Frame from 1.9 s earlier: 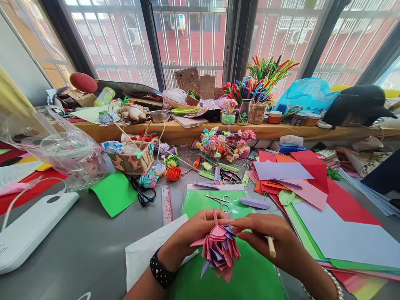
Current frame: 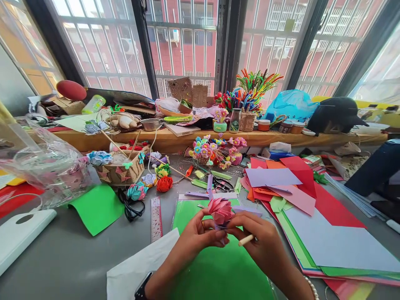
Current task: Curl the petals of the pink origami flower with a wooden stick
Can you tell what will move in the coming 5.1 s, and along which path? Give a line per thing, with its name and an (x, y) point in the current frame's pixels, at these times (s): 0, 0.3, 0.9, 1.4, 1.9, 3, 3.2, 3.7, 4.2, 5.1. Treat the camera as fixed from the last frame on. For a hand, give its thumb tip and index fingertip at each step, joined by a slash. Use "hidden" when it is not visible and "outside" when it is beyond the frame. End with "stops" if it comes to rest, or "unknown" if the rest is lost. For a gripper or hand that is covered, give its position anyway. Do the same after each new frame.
pink and purple origami flower: (220, 212) (220, 211) (216, 218) (210, 211) (213, 210) (219, 218) (223, 213) stops
wooden stick: (253, 237) (255, 233) (252, 237) (257, 213) (252, 230) (248, 232) (253, 228) (256, 227) (254, 231) (253, 230)
left hand: (226, 235)/(221, 213) (226, 235)/(219, 213) (228, 236)/(217, 203) (221, 223)/(212, 203) (221, 225)/(215, 201) (227, 237)/(218, 204) (220, 231)/(213, 201) (219, 229)/(223, 226) (217, 228)/(222, 227) (220, 231)/(217, 212)
right hand: (232, 225)/(229, 232) (234, 222)/(230, 228) (227, 229)/(224, 234) (247, 210)/(239, 200) (237, 225)/(226, 221) (227, 232)/(226, 236) (229, 227)/(225, 231) stops

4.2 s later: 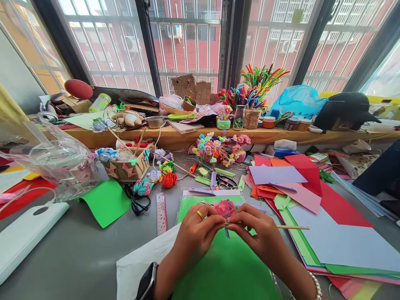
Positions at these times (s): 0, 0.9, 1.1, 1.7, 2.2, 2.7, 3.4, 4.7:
pink and purple origami flower: (225, 210) (225, 210) (223, 210) (222, 211) (217, 216) (216, 216) (217, 216) (218, 219)
wooden stick: (258, 227) (256, 225) (254, 227) (250, 223) (248, 226) (246, 225) (247, 224) (253, 230)
left hand: (220, 223)/(225, 222) (223, 226)/(221, 207) (228, 238)/(219, 194) (212, 238)/(225, 204) (217, 220)/(220, 207) (214, 212)/(218, 206) (215, 210)/(223, 207) (212, 209)/(222, 208)
right hand: (229, 223)/(228, 226) (231, 223)/(231, 226) (231, 226)/(230, 227) (234, 224)/(231, 226) (227, 235)/(226, 238) (226, 230)/(225, 232) (227, 226)/(229, 230) (229, 240)/(233, 235)

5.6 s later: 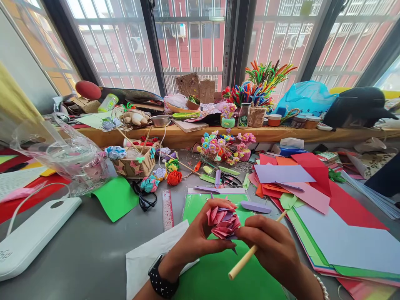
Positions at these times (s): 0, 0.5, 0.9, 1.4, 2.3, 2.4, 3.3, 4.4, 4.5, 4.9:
pink and purple origami flower: (224, 223) (220, 215) (223, 221) (223, 207) (234, 216) (235, 217) (231, 221) (234, 253) (234, 253) (234, 249)
wooden stick: (260, 242) (269, 234) (264, 230) (256, 238) (261, 222) (261, 223) (257, 231) (255, 224) stops
left hand: (236, 252)/(231, 210) (221, 242)/(215, 190) (229, 244)/(228, 204) (222, 220)/(230, 198) (232, 223)/(232, 204) (232, 223)/(231, 203) (229, 222)/(233, 220) (236, 238)/(232, 238) (236, 238)/(231, 238) (234, 234)/(231, 234)
right hand: (245, 230)/(237, 237) (245, 230)/(246, 218) (246, 222)/(238, 214) (238, 230)/(230, 225) (242, 220)/(240, 221) (243, 220)/(240, 220) (235, 225)/(233, 225) (236, 234)/(239, 236) (236, 235)/(238, 236) (239, 231)/(237, 233)

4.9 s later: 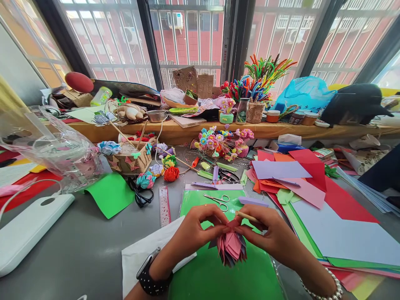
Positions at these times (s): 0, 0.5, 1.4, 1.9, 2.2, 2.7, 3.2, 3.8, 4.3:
pink and purple origami flower: (231, 244) (230, 240) (231, 235) (231, 226) (231, 220) (229, 222) (231, 222) (228, 214) (228, 215)
wooden stick: (251, 218) (248, 225) (250, 225) (257, 229) (259, 227) (258, 231) (257, 227) (266, 214) (263, 215)
left hand: (231, 229)/(228, 229) (228, 226)/(228, 228) (228, 222)/(231, 223) (224, 221)/(232, 221) (224, 223)/(233, 219) (223, 219)/(232, 220) (227, 222)/(234, 219) (232, 234)/(229, 203) (236, 233)/(227, 208)
right hand: (236, 227)/(234, 229) (236, 224)/(232, 227) (240, 220)/(234, 222) (237, 222)/(232, 221) (240, 219)/(232, 214) (238, 221)/(231, 217) (239, 219)/(231, 214) (247, 210)/(241, 208) (245, 210)/(236, 208)

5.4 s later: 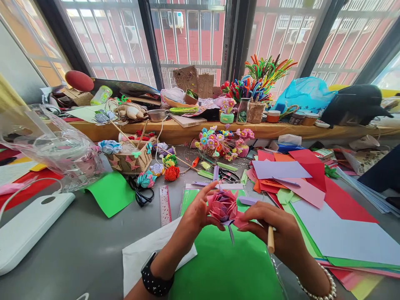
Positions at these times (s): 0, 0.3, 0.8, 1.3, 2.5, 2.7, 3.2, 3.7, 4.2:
pink and purple origami flower: (223, 207) (224, 211) (224, 217) (223, 218) (221, 200) (219, 197) (227, 203) stops
wooden stick: (271, 233) (259, 240) (253, 231) (252, 226) (269, 210) (263, 199) (255, 215) (253, 216) (255, 218)
left hand: (209, 206)/(219, 184) (238, 251)/(226, 189) (236, 238)/(234, 206) (233, 234)/(236, 209) (221, 209)/(227, 198) (218, 204)/(223, 193) (232, 217)/(225, 192) stops
right hand: (241, 226)/(240, 223) (238, 232)/(236, 232) (233, 223)/(236, 232) (234, 223)/(233, 231) (259, 205)/(248, 201) (260, 202)/(248, 189) (240, 214)/(234, 215) (242, 212)/(233, 222) (236, 217)/(230, 218)

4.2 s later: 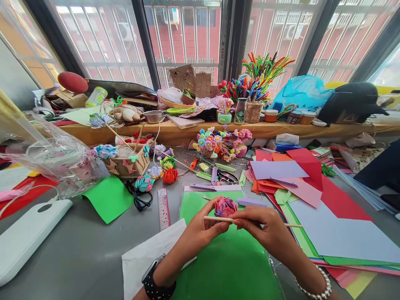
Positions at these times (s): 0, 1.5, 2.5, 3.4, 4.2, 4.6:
pink and purple origami flower: (226, 208) (225, 207) (226, 207) (226, 208) (224, 211) (221, 216)
wooden stick: (253, 222) (255, 222) (252, 218) (251, 220) (254, 236) (252, 243)
left hand: (231, 224)/(224, 198) (222, 222)/(229, 219) (229, 229)/(225, 198) (231, 233)/(226, 198) (223, 231)/(223, 192) (208, 201)/(225, 193)
right hand: (234, 221)/(228, 221) (229, 219)/(228, 225) (232, 218)/(230, 222) (232, 221)/(230, 222) (234, 225)/(231, 228) (233, 228)/(225, 232)

